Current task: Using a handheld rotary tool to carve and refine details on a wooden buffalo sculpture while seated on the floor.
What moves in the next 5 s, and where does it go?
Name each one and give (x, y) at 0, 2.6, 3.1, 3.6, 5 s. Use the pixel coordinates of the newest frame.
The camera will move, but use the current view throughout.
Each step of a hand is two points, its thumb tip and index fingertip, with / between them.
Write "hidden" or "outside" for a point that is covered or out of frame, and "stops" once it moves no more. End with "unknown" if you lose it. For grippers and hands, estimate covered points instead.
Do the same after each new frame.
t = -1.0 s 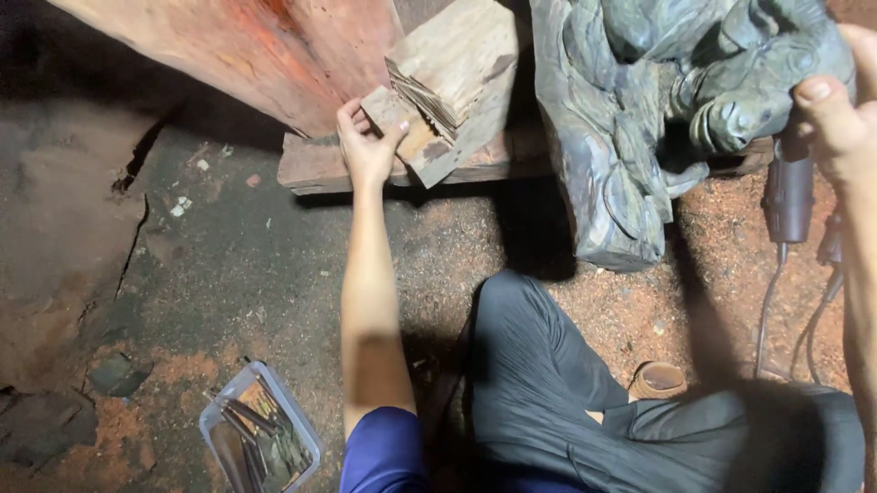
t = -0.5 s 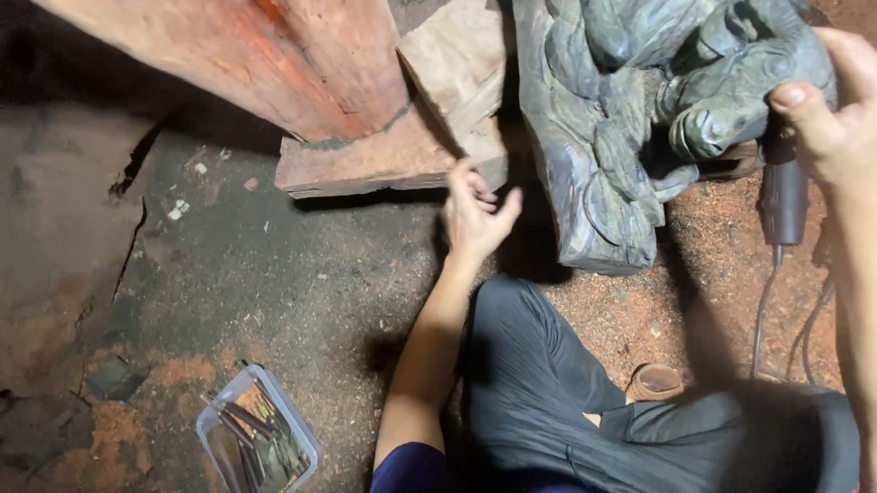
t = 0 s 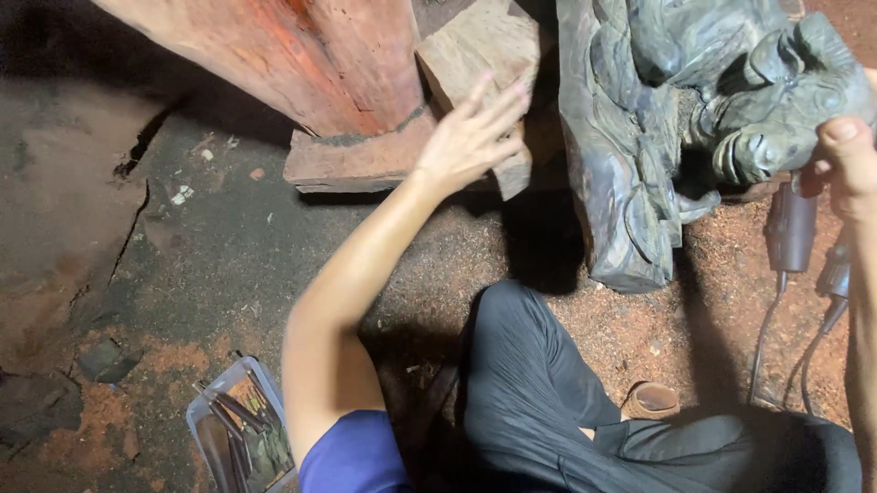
carved grey-green buffalo sculpture: (678, 110) (601, 156) (667, 115) (665, 74) (682, 60)
pale notched wooden block: (482, 82) (450, 114) stops
teal die grinder with silver neck: (837, 267) (837, 267) (837, 267) (837, 267) (831, 212)
left hand: (492, 108)/(524, 118) (606, 227)/(541, 168) (647, 225)/(610, 155) (638, 208)/(628, 129) (655, 200)/(594, 131)

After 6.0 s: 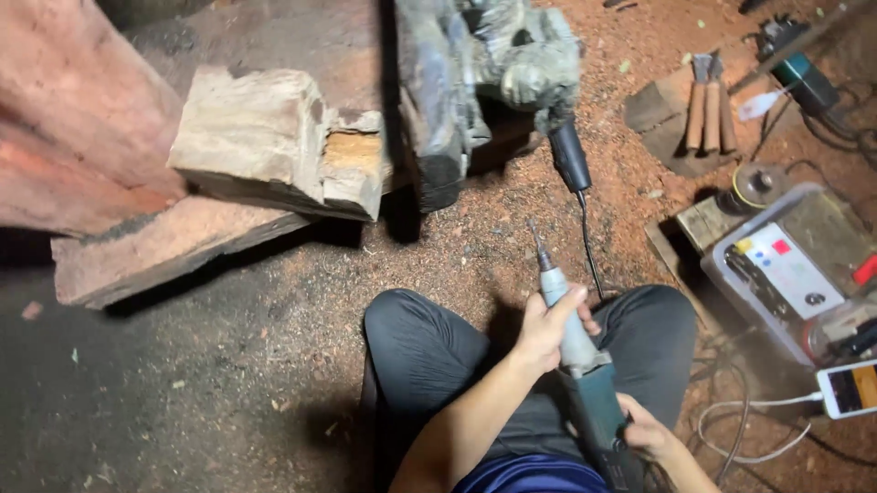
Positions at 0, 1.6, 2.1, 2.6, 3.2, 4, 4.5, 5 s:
teal die grinder with silver neck: (589, 383) (606, 397) (574, 399) (570, 388) (549, 378) (552, 369) (558, 342) (550, 377)
left hand: (582, 295)/(583, 287) outside unknown
right hand: (629, 430)/(579, 395) (630, 366)/(581, 359) (592, 393)/(557, 380) (583, 388)/(560, 373) (544, 388)/(536, 372) (546, 375)/(540, 362) unknown

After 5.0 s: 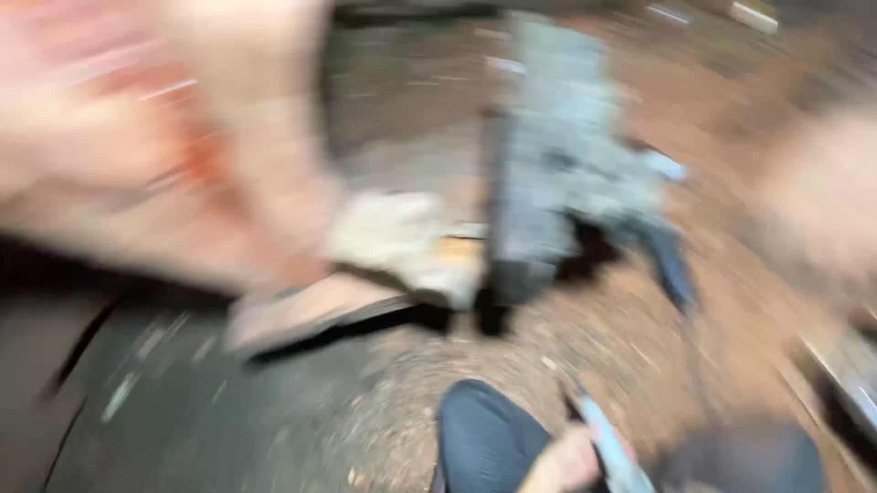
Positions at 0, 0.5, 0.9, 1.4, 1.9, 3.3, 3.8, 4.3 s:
teal die grinder with silver neck: (619, 466) (601, 470) (592, 482) (595, 479) (592, 480) outside (631, 490) hidden
left hand: (571, 368)/(587, 364) (567, 391)/(587, 401) (560, 397)/(580, 407) stops
right hand: outside/(716, 447) outside outside outside outside/(787, 479) (616, 406)/(620, 407) (615, 422)/(611, 416) (659, 437)/(661, 416)

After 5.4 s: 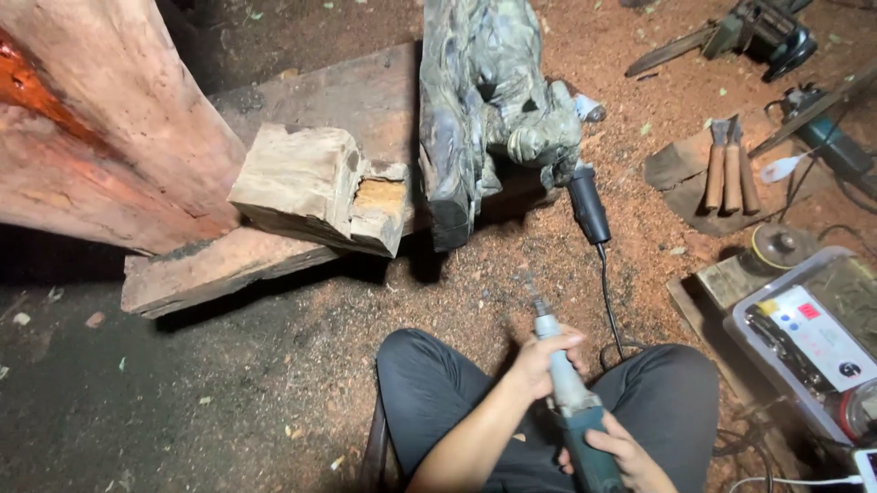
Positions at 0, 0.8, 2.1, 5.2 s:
teal die grinder with silver neck: (581, 418) (533, 400) (535, 393) (541, 409)
left hand: (574, 340)/(579, 335) (520, 336)/(533, 341) (525, 334)/(541, 347) unknown
right hand: (589, 436)/(571, 406) (524, 405)/(525, 378) (536, 405)/(527, 374) (542, 421)/(534, 389)

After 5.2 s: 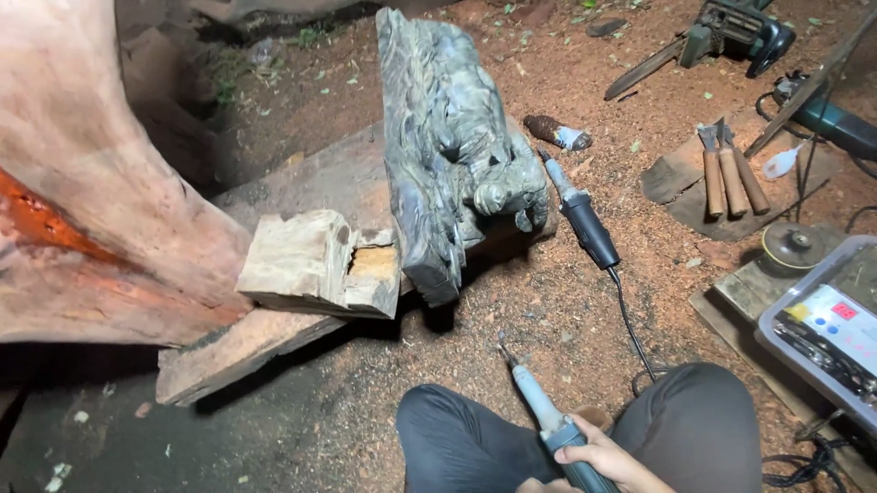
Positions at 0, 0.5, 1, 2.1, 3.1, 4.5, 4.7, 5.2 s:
teal die grinder with silver neck: (565, 442) (575, 452) (613, 460) (627, 415) (560, 326) (571, 327) (572, 322) (576, 315)
right hand: (566, 456)/(555, 422) (561, 472)/(557, 433) (609, 482)/(597, 407) outside/(677, 427) (594, 418)/(597, 333) (606, 413)/(614, 330) (612, 407)/(612, 324) (621, 400)/(614, 313)

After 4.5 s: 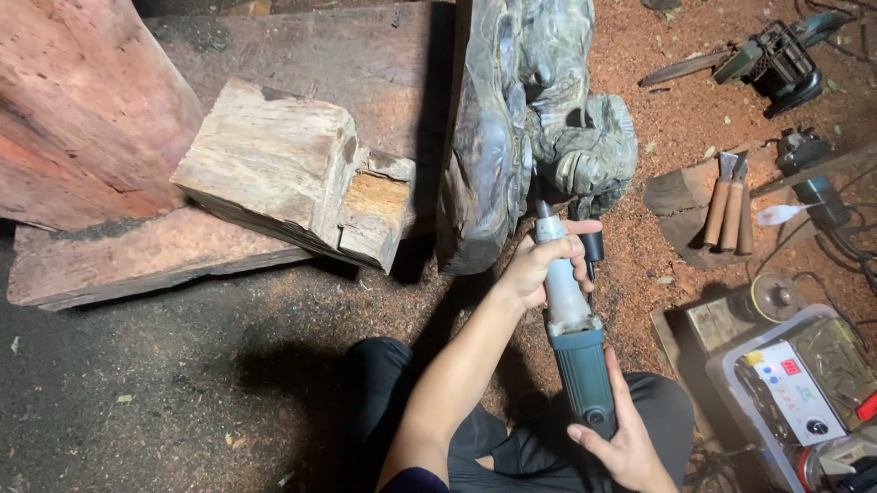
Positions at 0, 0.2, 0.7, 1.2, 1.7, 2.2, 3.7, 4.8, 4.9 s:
teal die grinder with silver neck: (578, 342) (581, 339) (590, 332) (598, 330) stops
left hand: (576, 251)/(597, 225) (576, 244)/(593, 225) (573, 240)/(590, 226) stops
right hand: (574, 434)/(609, 355) (583, 431)/(613, 349) (601, 431)/(622, 341) (622, 432)/(633, 337) (624, 432)/(636, 337) (623, 430)/(634, 335) (625, 429)/(636, 334) (617, 428)/(638, 340) (618, 428)/(637, 339)

